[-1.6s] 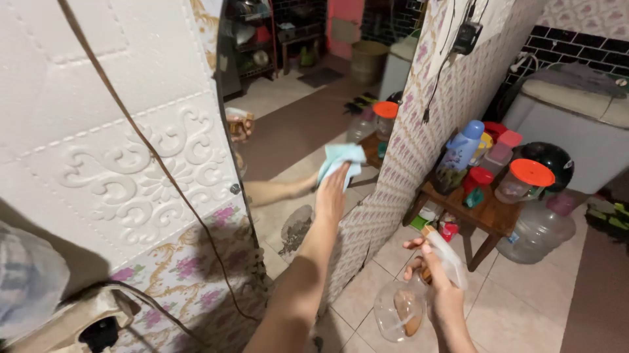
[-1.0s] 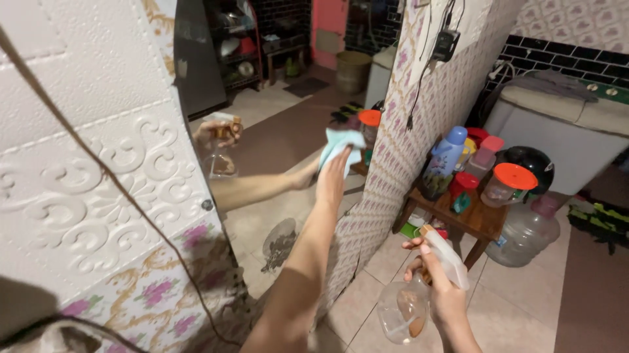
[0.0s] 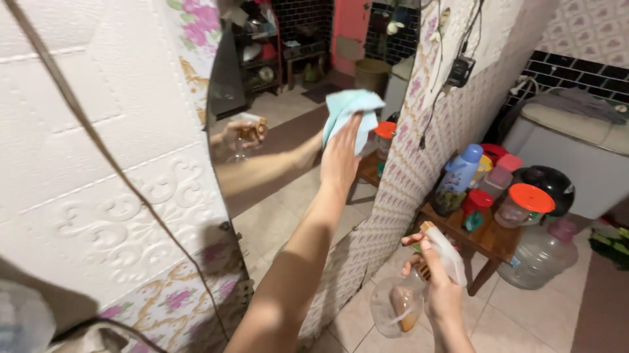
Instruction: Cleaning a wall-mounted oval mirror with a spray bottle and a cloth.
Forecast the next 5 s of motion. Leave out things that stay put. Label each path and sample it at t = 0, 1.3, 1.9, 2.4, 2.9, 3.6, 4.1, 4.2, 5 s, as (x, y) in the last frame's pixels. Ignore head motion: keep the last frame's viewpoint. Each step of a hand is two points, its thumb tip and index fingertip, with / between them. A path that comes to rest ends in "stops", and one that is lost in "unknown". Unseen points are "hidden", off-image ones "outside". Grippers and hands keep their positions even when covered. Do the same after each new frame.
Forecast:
light blue cloth: (353, 116) (300, 125) (311, 26) (358, 3) outside (262, 30) (243, 102) (244, 61) (253, 138)
clear spray bottle: (411, 286) (400, 126) (415, 155) (447, 184) (466, 176) (350, 196) (351, 235) (354, 235) (340, 257)
left hand: (359, 154)/(357, 117) (313, 170)/(305, 127) (326, 93)/(321, 26) (357, 41)/outside (374, 38)/outside (266, 86)/(258, 27) (262, 148)/(250, 113) (263, 119)/(249, 73) (266, 181)/(260, 145)
right hand: (426, 243)/(416, 234) (409, 52)/(398, 52) (425, 89)/(415, 83) (459, 121)/(443, 117) (487, 118)/(470, 109) (356, 134)/(343, 118) (362, 175)/(348, 158) (365, 178)/(350, 167) (349, 199)/(336, 183)

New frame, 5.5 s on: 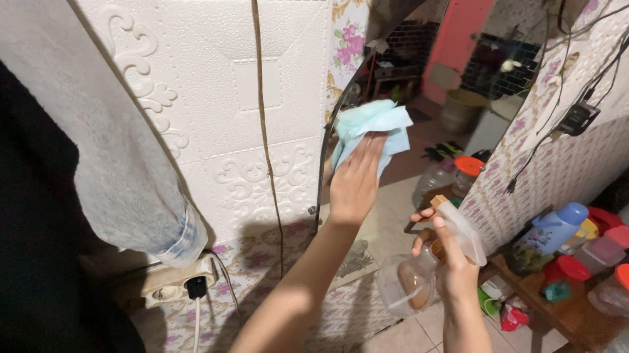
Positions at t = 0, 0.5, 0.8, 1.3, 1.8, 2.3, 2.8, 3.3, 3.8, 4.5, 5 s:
light blue cloth: (374, 133) (353, 193) (363, 157) (360, 185) (357, 183) (366, 186) (422, 161) (368, 155) (420, 101) (441, 108) (470, 152)
clear spray bottle: (422, 266) (418, 270) (413, 277) (388, 260) (362, 231) (338, 219) (336, 244) (370, 256) (367, 254) (364, 236) (341, 247)
left hand: (371, 172)/(376, 140) (352, 217)/(360, 204) (361, 187)/(366, 162) (389, 244)/(382, 197) (369, 251)/(375, 232) (358, 234)/(359, 204) (352, 258)/(352, 229) (388, 274)/(388, 258) (383, 273)/(382, 258) (379, 247)/(372, 226) (358, 236)/(347, 219)
right hand: (439, 220)/(429, 208) (432, 226)/(422, 216) (427, 233)/(417, 223) (392, 225)/(391, 216) (363, 242)/(383, 182) (361, 209)/(366, 196) (383, 170)/(415, 145) (347, 176)/(354, 147) (392, 134)/(418, 105) (410, 139)/(436, 111) (458, 154)/(473, 141)

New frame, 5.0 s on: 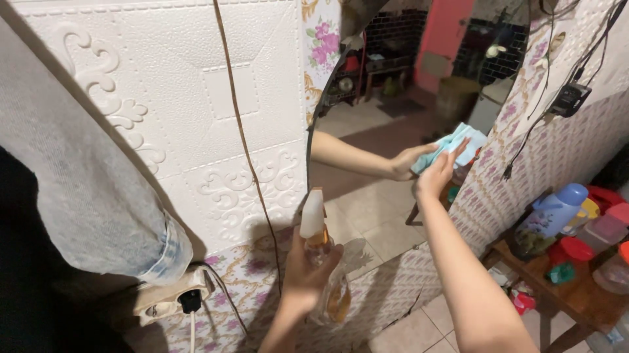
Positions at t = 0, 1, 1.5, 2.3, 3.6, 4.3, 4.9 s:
light blue cloth: (456, 149) (442, 136) (421, 174) (359, 111) (423, 53) (463, 141) (399, 177)
clear spray bottle: (323, 263) (345, 255) (339, 253) (341, 255) (339, 256) (330, 256) (336, 263)
left hand: (341, 250)/(328, 232) (358, 253)/(345, 225) (356, 255)/(343, 219) (362, 254)/(359, 230) (358, 252)/(353, 228) (346, 255)/(336, 233) (353, 258)/(344, 230)
right hand: (444, 152)/(458, 137) (429, 147)/(448, 128) (404, 185)/(424, 169) (353, 152)/(351, 120) (401, 87)/(417, 48) (456, 143)/(475, 132) (382, 195)/(399, 174)

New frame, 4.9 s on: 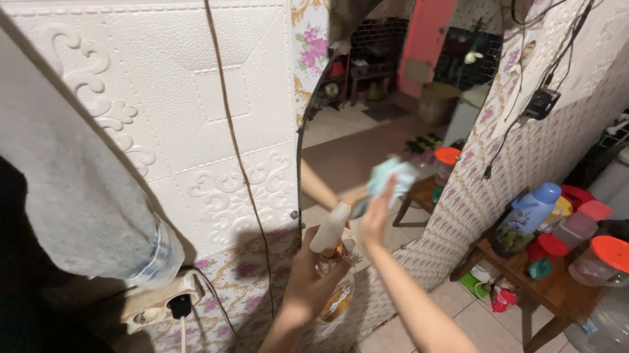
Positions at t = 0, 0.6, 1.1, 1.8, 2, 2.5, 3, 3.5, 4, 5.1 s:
light blue cloth: (390, 180) (329, 168) (327, 181) (325, 183) (374, 113) (332, 181) (351, 143) (432, 102) (430, 87) (317, 174)
clear spray bottle: (332, 267) (329, 270) (321, 270) (317, 271) (317, 268) (323, 264) (324, 268) (312, 277) (316, 269) (308, 277)
left hand: (348, 261)/(339, 233) (344, 259)/(330, 221) (334, 257)/(321, 225) (331, 262)/(318, 226) (333, 261)/(322, 228) (337, 255)/(325, 219) (335, 258)/(324, 231) (329, 266)/(322, 236) (330, 254)/(323, 229) (323, 255)/(316, 230)
right hand: (374, 199)/(390, 177) (328, 195)/(322, 172) (319, 210)/(316, 187) (313, 215)/(313, 190) (354, 139)/(370, 110) (329, 207)/(339, 183) (337, 174)/(349, 146) (417, 110)/(439, 93) (411, 106)/(431, 79) (308, 208)/(302, 182)

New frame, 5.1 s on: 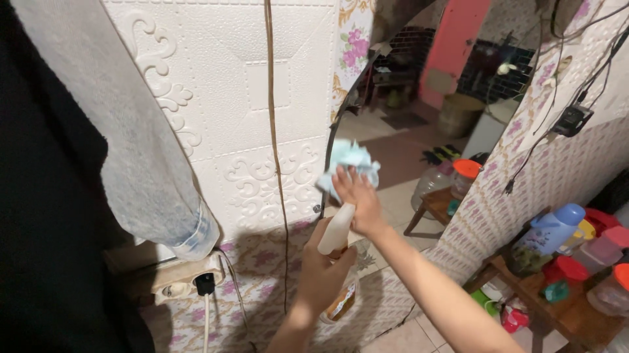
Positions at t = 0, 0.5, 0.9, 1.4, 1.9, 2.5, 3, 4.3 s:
light blue cloth: (349, 169) (348, 198) (447, 132) (392, 141) (355, 170) (422, 155) (470, 113) (496, 121)
clear spray bottle: (337, 267) (346, 269) (344, 267) (344, 269) (346, 266) (350, 235) (372, 210) (377, 214)
left hand: (354, 248)/(349, 222) (360, 255)/(358, 228) (360, 255)/(357, 231) (360, 255)/(357, 229) (361, 256)/(358, 226) (366, 227)/(358, 198) (388, 199)/(372, 172) (397, 204)/(386, 184)
right hand: (337, 201)/(334, 175) (349, 222)/(342, 204) (425, 143)/(451, 123) (384, 168)/(385, 142) (347, 197)/(345, 175) (396, 175)/(416, 152) (445, 122)/(470, 97) (488, 125)/(507, 110)

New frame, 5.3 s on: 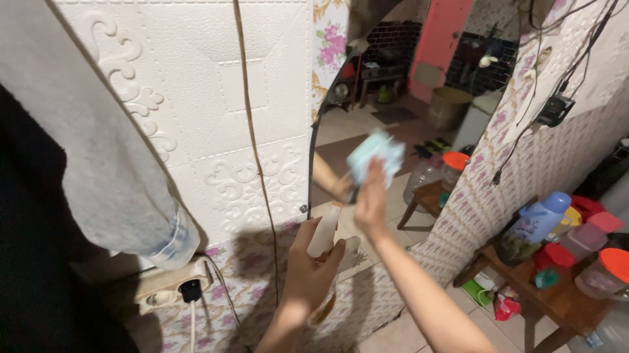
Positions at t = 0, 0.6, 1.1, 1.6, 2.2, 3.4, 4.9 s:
light blue cloth: (375, 160) (375, 184) (337, 180) (379, 147) (341, 193) (424, 196) hidden
clear spray bottle: (322, 261) (319, 269) (338, 261) (319, 260) (313, 267) (334, 260) (330, 260)
left hand: (343, 241)/(334, 223) (342, 249)/(335, 236) (357, 256)/(352, 234) (335, 252)/(328, 232) (332, 253)/(324, 234) (354, 250)/(348, 232) (347, 252)/(341, 233)
right hand: (364, 185)/(370, 158) (360, 207)/(370, 182) (348, 190)/(360, 166) (356, 172)/(372, 146) (311, 221)/(335, 193) (425, 194)/(437, 189) (370, 224)/(386, 216)

